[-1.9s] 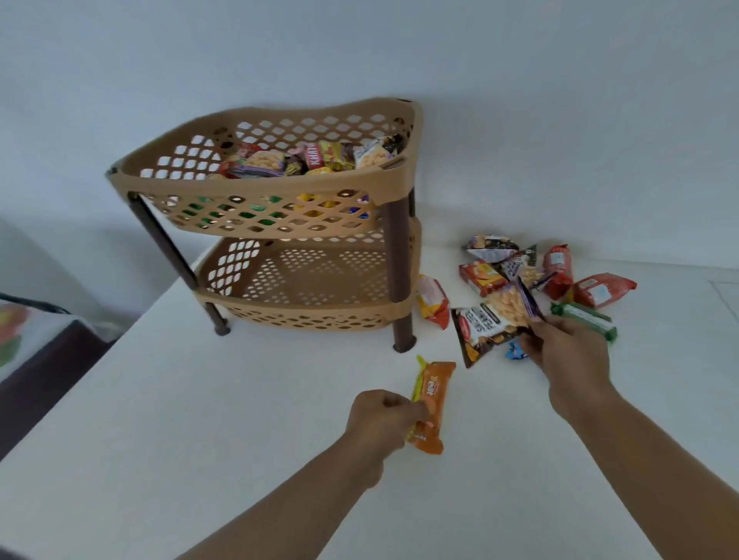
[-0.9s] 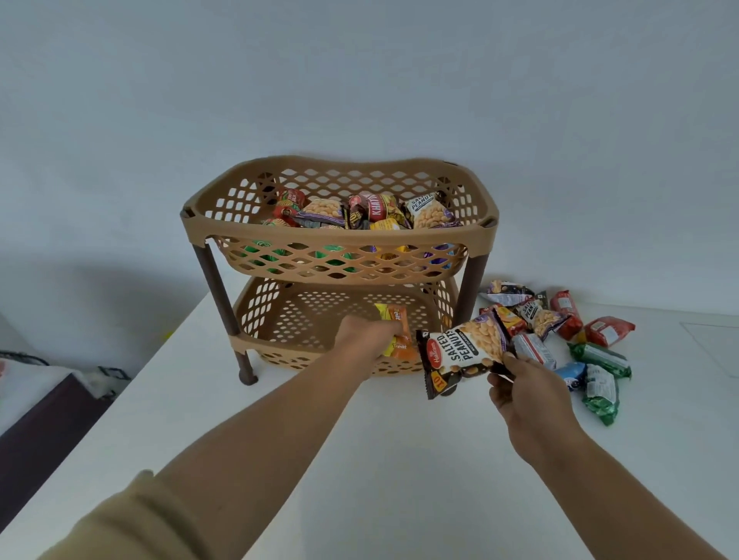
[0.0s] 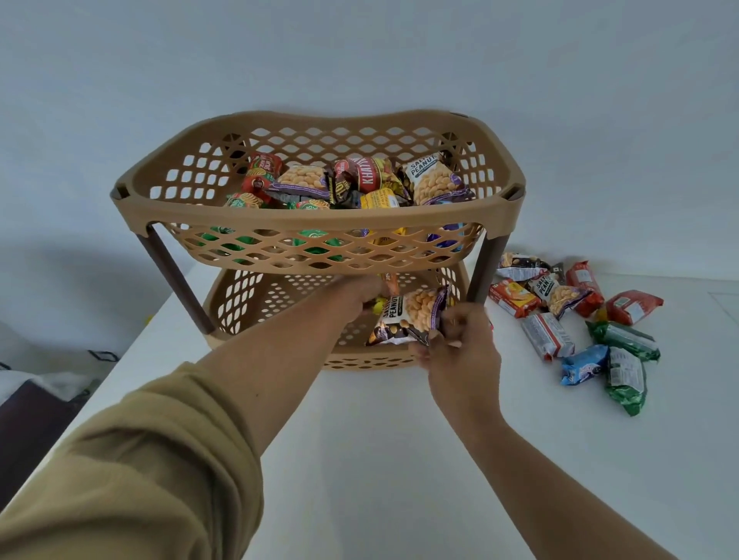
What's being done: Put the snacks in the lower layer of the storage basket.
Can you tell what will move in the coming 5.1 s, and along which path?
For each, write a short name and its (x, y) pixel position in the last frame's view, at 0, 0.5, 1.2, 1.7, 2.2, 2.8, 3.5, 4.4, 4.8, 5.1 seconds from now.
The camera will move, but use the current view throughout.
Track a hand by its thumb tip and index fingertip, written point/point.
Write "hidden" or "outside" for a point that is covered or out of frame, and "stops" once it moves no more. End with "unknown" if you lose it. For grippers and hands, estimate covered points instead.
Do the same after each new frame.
orange snack packet: (388, 289) (394, 296) (396, 294) (398, 291) (407, 294) stops
salted peanuts packet: (409, 316) (420, 321) (409, 315) (384, 316) (394, 318) (401, 327) stops
blue Oreo packet: (584, 364) (584, 364) (584, 364) (584, 364) (584, 364) (584, 364) (584, 364) (598, 360) (584, 387) (541, 425)
green biscuit packet: (626, 379) (626, 379) (626, 379) (626, 379) (626, 379) (626, 379) (626, 379) (622, 370) (624, 418) (584, 452)
left hand: (389, 292)/(385, 293) (393, 290)/(383, 288) (394, 282)/(380, 282) (402, 277)/(380, 280) (406, 291)/(387, 287) (392, 311)/(385, 297) (534, 424)/(514, 377) (596, 374)/(576, 350) (580, 403)/(563, 381) (542, 444)/(513, 410)
right hand: (431, 334)/(437, 318) (395, 354)/(420, 325) (360, 332)/(377, 327) (361, 323)/(392, 310) (359, 327)/(378, 330) (416, 375)/(421, 351) (563, 426)/(568, 402) (600, 405)/(607, 373) (624, 446)/(617, 417) (573, 486)/(573, 456)

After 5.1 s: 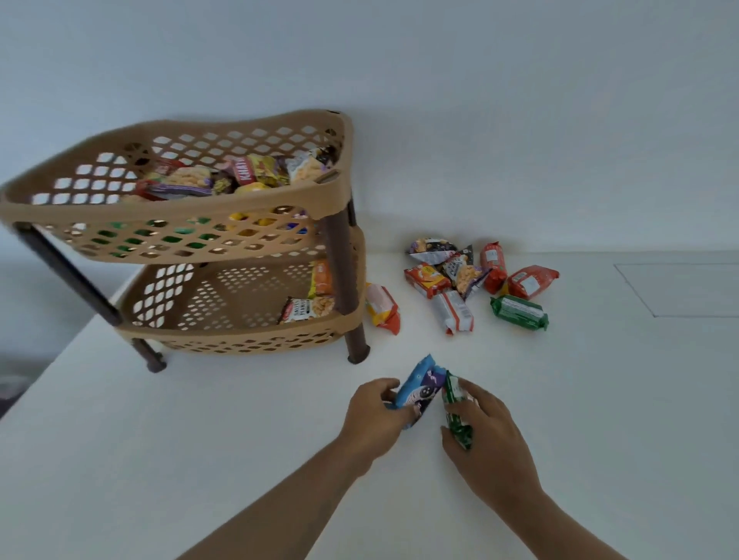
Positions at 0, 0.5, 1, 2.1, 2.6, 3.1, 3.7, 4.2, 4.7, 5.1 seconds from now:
blue Oreo packet: (419, 389) (275, 404) (225, 328) (261, 319) (262, 318) (267, 317) stops
green biscuit packet: (457, 411) (324, 434) (243, 373) (281, 283) (280, 291) (289, 285) (290, 286) (283, 277) stops
left hand: (417, 405)/(401, 378) (279, 430)/(271, 408) (226, 341)/(232, 325) (261, 321)/(257, 315) (263, 322)/(262, 315) (263, 322)/(264, 315) (264, 319)/(265, 312) (244, 304)/(240, 296) (267, 369)/(270, 340) (359, 412)/(355, 370)
right hand: (446, 442)/(448, 415) (320, 464)/(319, 441) (234, 392)/(231, 373) (282, 289)/(272, 272) (287, 281)/(286, 273) (296, 283)/(298, 279) (298, 281)/(300, 276) (261, 290)/(258, 281) (319, 373)/(309, 358) (419, 408)/(416, 385)

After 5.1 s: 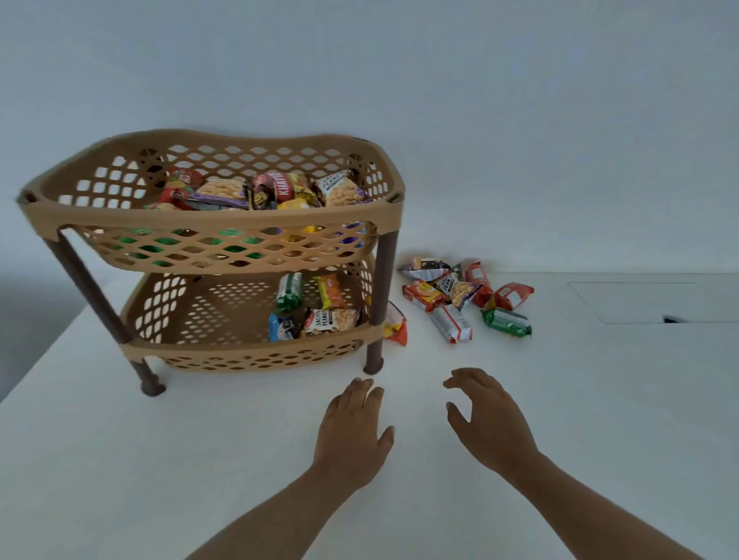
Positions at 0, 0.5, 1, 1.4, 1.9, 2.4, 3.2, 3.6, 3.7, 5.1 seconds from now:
red and yellow biscuit packet: (395, 324) (395, 324) (382, 302) (375, 302) (389, 346) (409, 410) (207, 360) (218, 309) (227, 305) (252, 329)
white packet with red stripe: (451, 323) (451, 323) (449, 321) (449, 321) (458, 333) (449, 380) (304, 373) (289, 312) (289, 302) (245, 294)
left hand: (394, 418)/(382, 379) (444, 366)/(420, 333) (404, 336)/(403, 292) (399, 322)/(389, 296) (419, 339)/(418, 316) (414, 438)/(402, 385) (219, 381)/(203, 317) (231, 320)/(220, 274) (230, 312)/(225, 270) (250, 338)/(244, 308)
right hand: (449, 408)/(444, 388) (466, 375)/(464, 349) (450, 333)/(457, 315) (445, 333)/(462, 315) (456, 343)/(469, 322) (448, 397)/(465, 366) (294, 396)/(310, 361) (280, 327)/(298, 307) (277, 313)/(295, 298) (246, 288)/(250, 288)

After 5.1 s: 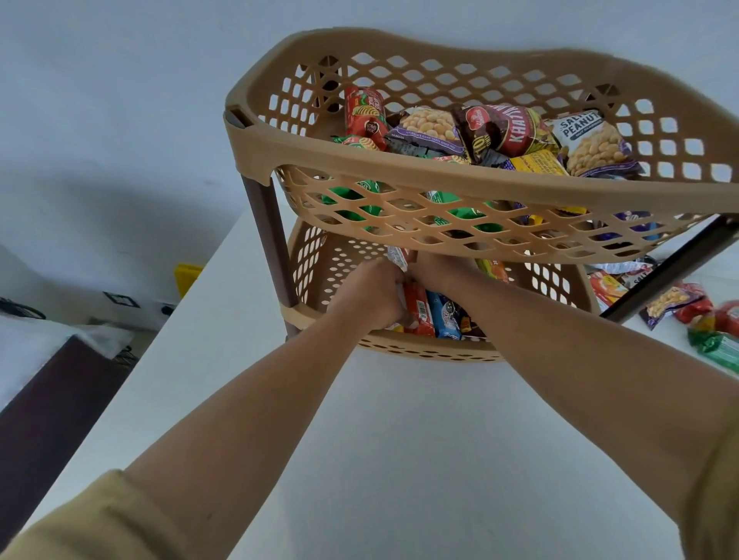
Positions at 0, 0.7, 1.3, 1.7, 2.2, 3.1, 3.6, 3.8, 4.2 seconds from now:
green biscuit packet: (717, 349) (717, 349) (717, 349) (717, 349) (717, 349) (711, 351) (692, 365) (688, 366) (684, 372)
left hand: (415, 320)/(404, 279) (414, 320)/(405, 276) (443, 300)/(424, 288) (540, 449)/(505, 393) (646, 488)/(601, 421) (715, 351)/(681, 320) (692, 310)/(677, 282) (681, 312)/(686, 279) (678, 308)/(687, 313)
right hand: (407, 255)/(409, 254) (411, 263)/(412, 253) (470, 308)/(471, 284) (592, 438)/(598, 408) (708, 482)/(709, 441) outside (734, 380)/(730, 349) (729, 384)/(729, 352) (724, 392)/(729, 358)

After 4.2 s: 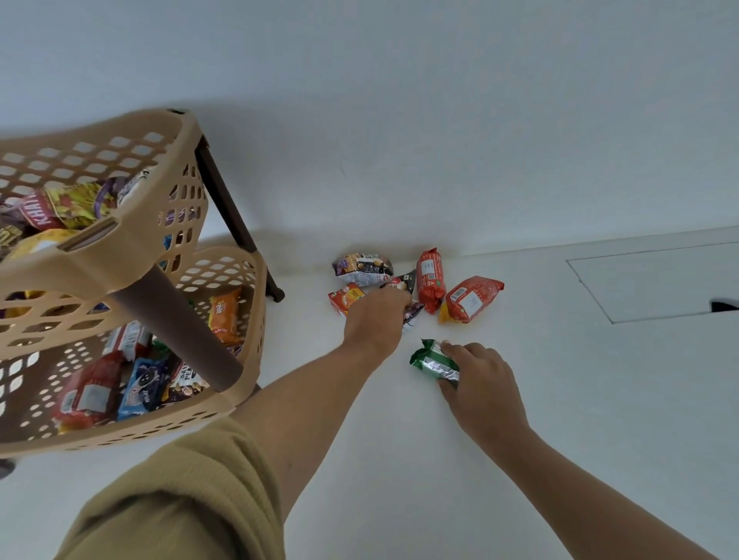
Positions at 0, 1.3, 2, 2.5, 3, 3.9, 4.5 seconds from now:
salted peanuts packet: (404, 296) outside (2, 389) (49, 396) (74, 389) (56, 395) hidden
green biscuit packet: (438, 364) (177, 537) (99, 403) (103, 329) (98, 320) (58, 345) (61, 347)
left hand: (392, 308)/(406, 309) outside outside (19, 394)/(33, 372) (37, 402)/(63, 373) (50, 405)/(58, 366) (5, 420)/(9, 382)
right hand: (444, 381)/(445, 344) outside/(126, 555) (30, 432)/(55, 390) (75, 344)/(80, 332) (89, 326)/(113, 332) (59, 330)/(54, 348) (26, 420)/(47, 370)

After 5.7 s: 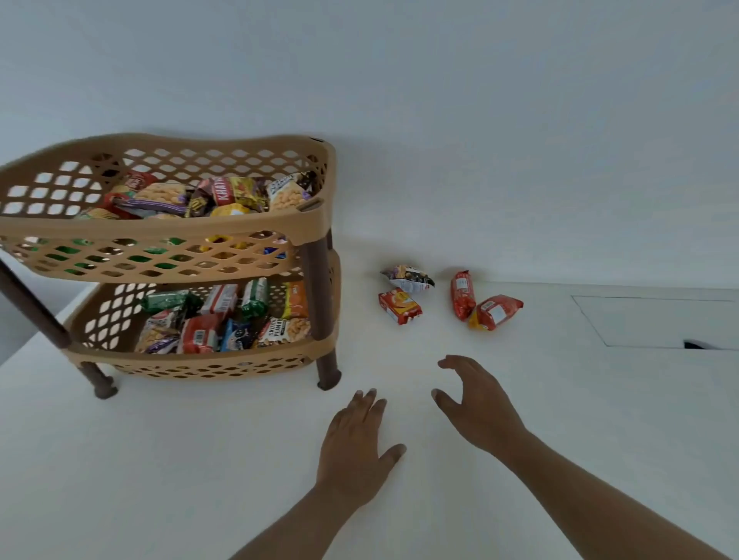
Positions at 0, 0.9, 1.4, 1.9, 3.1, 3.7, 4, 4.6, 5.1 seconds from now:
red biscuit packet: (463, 293) (459, 294) (456, 284) (440, 376) (292, 296) (299, 292) (296, 294) (285, 297) (233, 299)
left hand: (402, 436)/(382, 387) (406, 426)/(382, 390) (404, 426)/(381, 394) (400, 428)/(380, 392) (234, 472)/(228, 424) (246, 476)/(229, 456) (247, 475)/(230, 450) (246, 469)/(232, 440) (237, 471)/(231, 430)
right hand: (434, 391)/(437, 363) (463, 290)/(468, 288) (443, 288)/(465, 282) (438, 368)/(443, 383) (279, 292)/(293, 280) (297, 279)/(303, 276) (290, 290)/(303, 282) (280, 278)/(287, 275) (215, 409)/(218, 377)

